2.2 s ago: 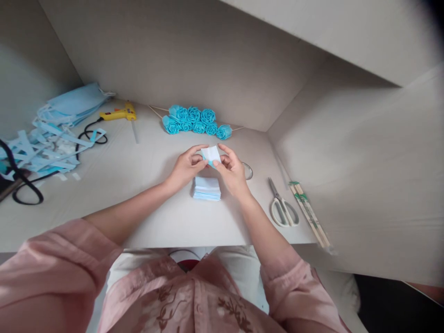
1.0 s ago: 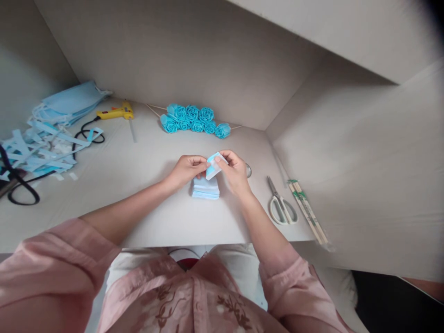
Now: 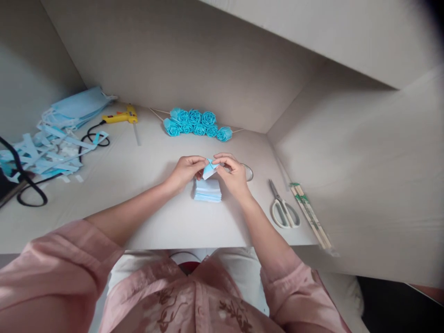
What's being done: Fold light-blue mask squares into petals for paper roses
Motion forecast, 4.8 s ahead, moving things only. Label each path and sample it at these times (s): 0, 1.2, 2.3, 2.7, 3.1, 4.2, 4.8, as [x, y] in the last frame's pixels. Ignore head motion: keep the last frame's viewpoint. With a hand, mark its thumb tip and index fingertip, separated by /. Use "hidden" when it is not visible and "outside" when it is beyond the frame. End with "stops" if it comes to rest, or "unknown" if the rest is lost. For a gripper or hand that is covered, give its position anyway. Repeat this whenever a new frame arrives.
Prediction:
light-blue mask square: [210, 169] [216, 161] [214, 158] [215, 162] stops
right hand: [216, 167]/[212, 165] [217, 163]/[217, 152] [215, 164]/[216, 148] [217, 163]/[217, 151] stops

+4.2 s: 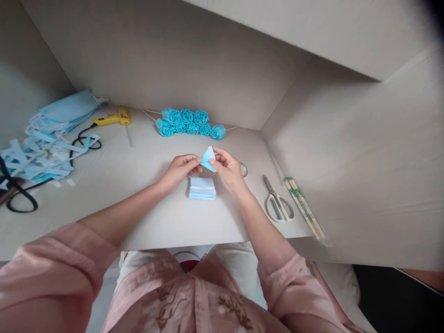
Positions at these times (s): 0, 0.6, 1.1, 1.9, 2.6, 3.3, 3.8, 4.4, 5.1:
right hand: [210, 161]/[210, 149] [209, 160]/[210, 149] [210, 159]/[210, 149] [210, 160]/[210, 149] [209, 160]/[210, 149] [208, 162]/[208, 151] [206, 162]/[206, 150] [212, 165]/[206, 150] [207, 164]/[206, 164]

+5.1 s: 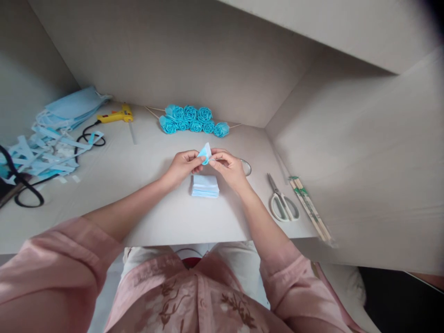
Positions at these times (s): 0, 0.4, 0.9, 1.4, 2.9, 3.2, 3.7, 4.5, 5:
light-blue mask square: [205, 154] [207, 155] [206, 156] [208, 167] [206, 161] [207, 163] [207, 163] [207, 162] [203, 158]
left hand: [210, 159]/[201, 164] [211, 160]/[202, 166] [212, 163]/[203, 167] [212, 170]/[203, 173] [208, 163]/[204, 166] [210, 165]/[203, 169] [209, 165]/[204, 168] [210, 162]/[205, 168] [206, 160]/[202, 161]
right hand: [210, 162]/[209, 162] [210, 161]/[209, 149] [209, 162]/[206, 153] [210, 162]/[209, 161] [218, 154]/[210, 146] [211, 158]/[206, 150] [212, 159]/[207, 150] [211, 161]/[207, 151] [243, 139]/[240, 133]

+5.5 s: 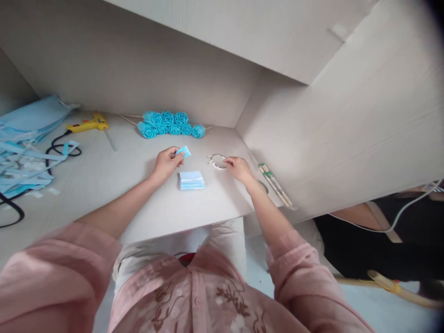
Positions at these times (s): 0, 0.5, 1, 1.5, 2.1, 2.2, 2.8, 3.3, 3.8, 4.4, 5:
right hand: [226, 164]/[222, 162] [218, 162]/[215, 166] [213, 160]/[213, 164] [213, 161]/[212, 164] [212, 163]/[211, 166] [212, 163]/[211, 166] [215, 159]/[213, 161] stops

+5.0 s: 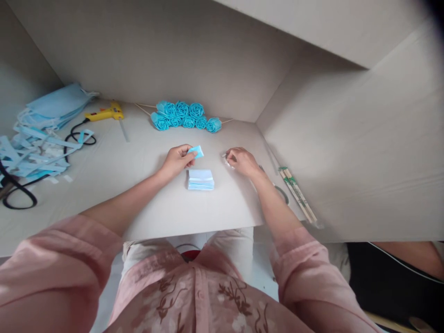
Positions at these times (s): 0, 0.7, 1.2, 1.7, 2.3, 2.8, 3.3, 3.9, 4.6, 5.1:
light-blue mask square: [196, 152] [197, 153] [199, 153] [201, 157] [201, 160] [201, 161] [204, 149] [201, 155] [198, 152] [198, 152]
small white tape piece: hidden hidden [233, 148] [207, 153] [205, 161] hidden hidden hidden hidden hidden
left hand: [200, 154]/[195, 156] [200, 154]/[195, 158] [202, 155]/[196, 158] [203, 158]/[198, 162] [202, 162]/[197, 166] [204, 163]/[200, 167] [203, 155]/[198, 157] [204, 155]/[198, 159] [200, 153]/[196, 155] [202, 153]/[196, 156]
right hand: [230, 159]/[228, 161] [229, 155]/[227, 156] [236, 145]/[234, 147] [208, 153]/[210, 154] [206, 162]/[207, 162] [206, 160]/[208, 156] [205, 156]/[206, 140] [208, 157]/[204, 142] [238, 166]/[233, 167] [233, 166]/[233, 167]

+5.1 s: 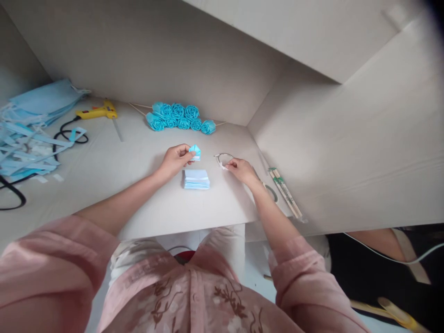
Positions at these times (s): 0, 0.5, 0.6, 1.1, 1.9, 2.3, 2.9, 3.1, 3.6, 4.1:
light-blue mask square: [195, 153] [194, 152] [193, 153] [195, 153] [200, 158] [198, 157] [199, 160] [200, 160] [199, 157] [197, 156]
metal ring with white tape tabs: [225, 161] [229, 159] [233, 160] [226, 161] [219, 153] stops
small white tape piece: hidden hidden hidden hidden [217, 151] [203, 157] hidden hidden hidden hidden
left hand: [199, 154]/[193, 156] [199, 153]/[192, 156] [198, 153]/[192, 156] [199, 154]/[193, 157] [204, 158]/[200, 161] [200, 157]/[197, 161] [201, 161]/[198, 165] [202, 161]/[199, 165] [202, 162]/[198, 163] [201, 158]/[195, 162]
right hand: [227, 167]/[227, 167] [230, 167]/[228, 167] [231, 167]/[228, 168] [232, 165]/[229, 167] [221, 147]/[222, 150] [205, 157]/[207, 157] [203, 162]/[204, 162] [203, 163]/[204, 163] [201, 160]/[204, 159] [206, 151]/[208, 147]

